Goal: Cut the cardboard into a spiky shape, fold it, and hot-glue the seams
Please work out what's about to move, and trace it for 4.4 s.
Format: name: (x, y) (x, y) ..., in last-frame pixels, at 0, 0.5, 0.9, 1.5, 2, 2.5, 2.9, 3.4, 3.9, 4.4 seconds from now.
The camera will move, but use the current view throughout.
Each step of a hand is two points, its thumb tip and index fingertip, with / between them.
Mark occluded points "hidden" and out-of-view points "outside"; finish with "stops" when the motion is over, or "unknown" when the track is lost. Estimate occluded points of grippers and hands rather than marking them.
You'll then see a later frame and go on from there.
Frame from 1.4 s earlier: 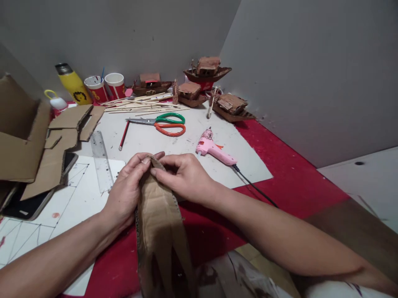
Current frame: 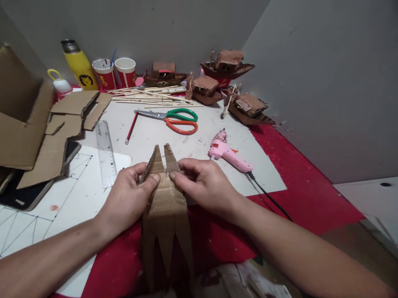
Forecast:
spiky brown cardboard cutout: (166, 214) (167, 211) (167, 216) (166, 222) (166, 223) (164, 224) (165, 224) (169, 228) (173, 233) (174, 236)
left hand: (170, 178)/(169, 169) (170, 174)/(168, 168) (159, 162)/(167, 162) (160, 165)/(165, 161) (157, 167)/(163, 159) unknown
right hand: (174, 174)/(186, 184) (172, 174)/(183, 187) (169, 175)/(180, 190) (168, 181)/(176, 193) (166, 182)/(170, 193) (164, 183)/(169, 194) (163, 182)/(168, 193) (170, 170)/(167, 166) (171, 166)/(164, 174) (173, 169)/(167, 171)

